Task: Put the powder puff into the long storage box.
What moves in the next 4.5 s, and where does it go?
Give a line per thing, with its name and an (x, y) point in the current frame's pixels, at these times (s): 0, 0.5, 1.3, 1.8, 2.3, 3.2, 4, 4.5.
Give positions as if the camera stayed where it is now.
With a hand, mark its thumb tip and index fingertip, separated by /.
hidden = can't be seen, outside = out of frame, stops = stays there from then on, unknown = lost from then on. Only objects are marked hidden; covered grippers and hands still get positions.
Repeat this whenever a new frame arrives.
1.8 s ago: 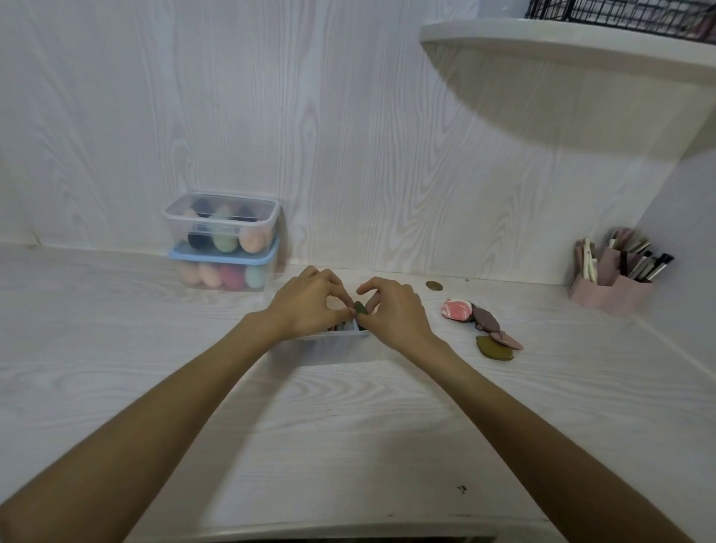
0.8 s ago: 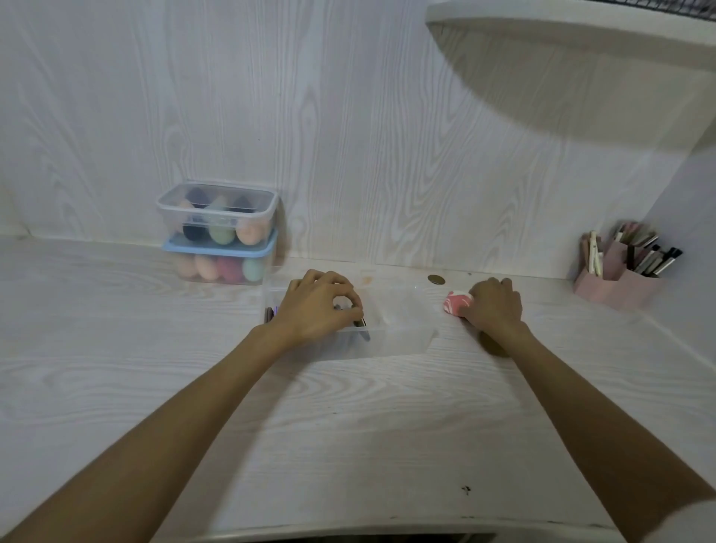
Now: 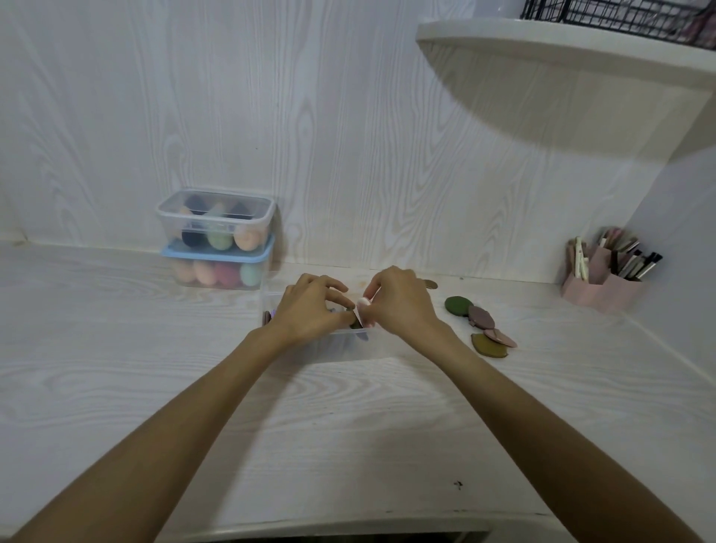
red and white patterned powder puff: (361, 310) (361, 323) (368, 324) (368, 324) (368, 324) hidden hidden hidden
dusty pink powder puff: (501, 338) (501, 338) (494, 334) (439, 288) (378, 316) hidden hidden hidden
mustard yellow powder puff: (489, 346) (489, 346) (489, 346) (489, 346) (489, 346) (464, 308) (384, 319) hidden
left hand: (356, 309)/(352, 295) (355, 308)/(364, 306) (364, 312)/(365, 308) (365, 306)/(358, 306) (369, 301)/(384, 296) (382, 310)/(378, 313) (375, 309)/(381, 297) (385, 313)/(383, 316)
right hand: (365, 308)/(367, 310) (369, 316)/(367, 298) (488, 345)/(501, 336) (446, 283)/(441, 279) (375, 310)/(385, 291) (470, 305)/(465, 302) (373, 320)/(381, 301) (476, 314)/(496, 317)

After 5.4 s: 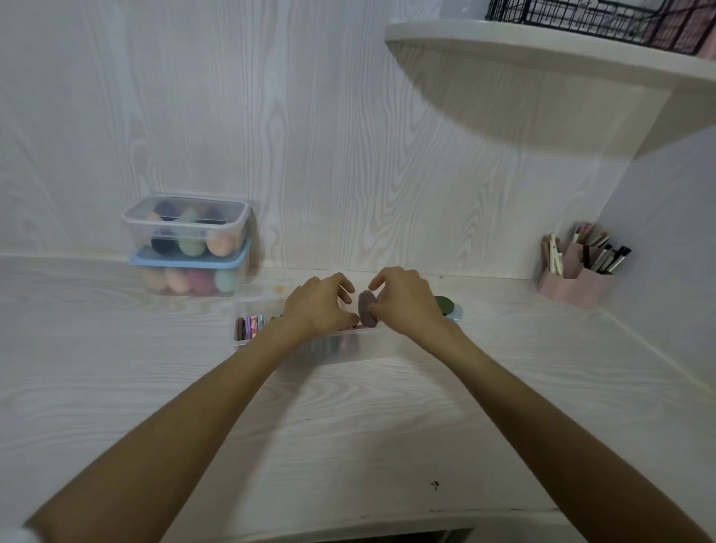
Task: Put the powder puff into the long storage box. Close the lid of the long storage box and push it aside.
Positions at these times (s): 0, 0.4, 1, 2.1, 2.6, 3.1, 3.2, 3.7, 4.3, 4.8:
dark green powder puff: (336, 326) (336, 326) (336, 326) (336, 326) (336, 326) (336, 326) (336, 326) (336, 326) (336, 326) (363, 306)
red and white patterned powder puff: (344, 326) (344, 326) (344, 326) (344, 326) (344, 326) (344, 326) (344, 326) (344, 326) (344, 326) (371, 307)
dusty pink powder puff: hidden hidden hidden hidden hidden hidden hidden hidden (349, 323) (378, 307)
mustard yellow powder puff: hidden hidden hidden hidden hidden hidden hidden hidden (356, 321) (383, 305)
mauve brown powder puff: (367, 309) (367, 318) (363, 318) (363, 318) (363, 318) (363, 318) (363, 318) (363, 318) (363, 318) (388, 301)
dark green powder puff: (443, 306) (443, 306) (438, 305) (385, 306) (378, 324) hidden hidden hidden (378, 320) (407, 307)
light blue powder puff: (455, 312) (455, 312) (455, 312) (455, 312) (449, 310) (444, 309) (443, 309) (394, 293) (382, 320) (411, 306)
long clear storage box with yellow handle: (320, 339) (320, 339) (320, 339) (320, 339) (320, 339) (320, 339) (320, 339) (320, 339) (320, 339) (348, 318)
left hand: (361, 316)/(353, 291) (356, 298)/(362, 297) (371, 302)/(360, 306) (367, 319)/(360, 301) (363, 296)/(372, 295) (377, 307)/(379, 316) (379, 305)/(383, 312) (362, 286)/(376, 282) (226, 284)/(215, 292) (277, 266)/(294, 272)
right hand: (369, 297)/(371, 283) (373, 309)/(366, 312) (443, 301)/(454, 296) (386, 299)/(389, 289) (381, 318)/(379, 311) (449, 313)/(457, 307) (450, 309)/(457, 308) (397, 297)/(402, 267) (394, 285)/(397, 288) (409, 273)/(397, 280)

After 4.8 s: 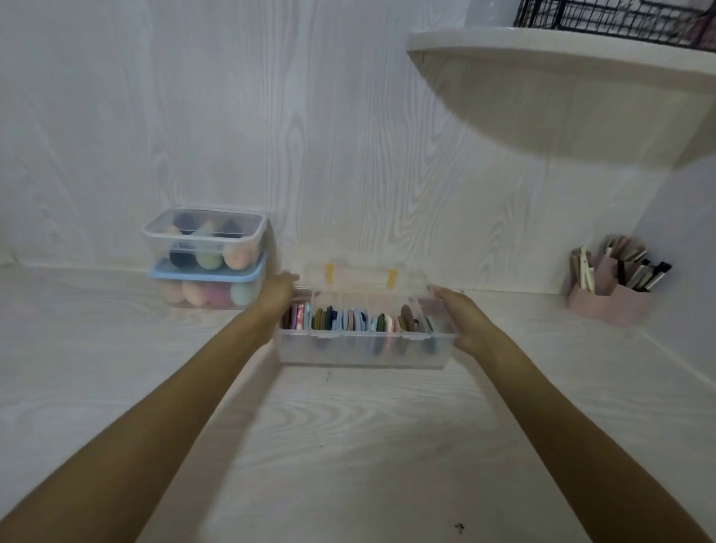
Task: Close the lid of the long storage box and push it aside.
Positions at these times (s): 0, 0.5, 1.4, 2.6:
long clear storage box with yellow handle: (365, 337) (371, 343) (374, 346) (329, 278)
left hand: (293, 281)/(309, 287) (262, 260)/(307, 266) (333, 353)/(343, 317) (300, 272)/(309, 251)
right hand: (429, 289)/(416, 295) (459, 286)/(431, 285) (419, 351)/(410, 316) (359, 282)/(356, 261)

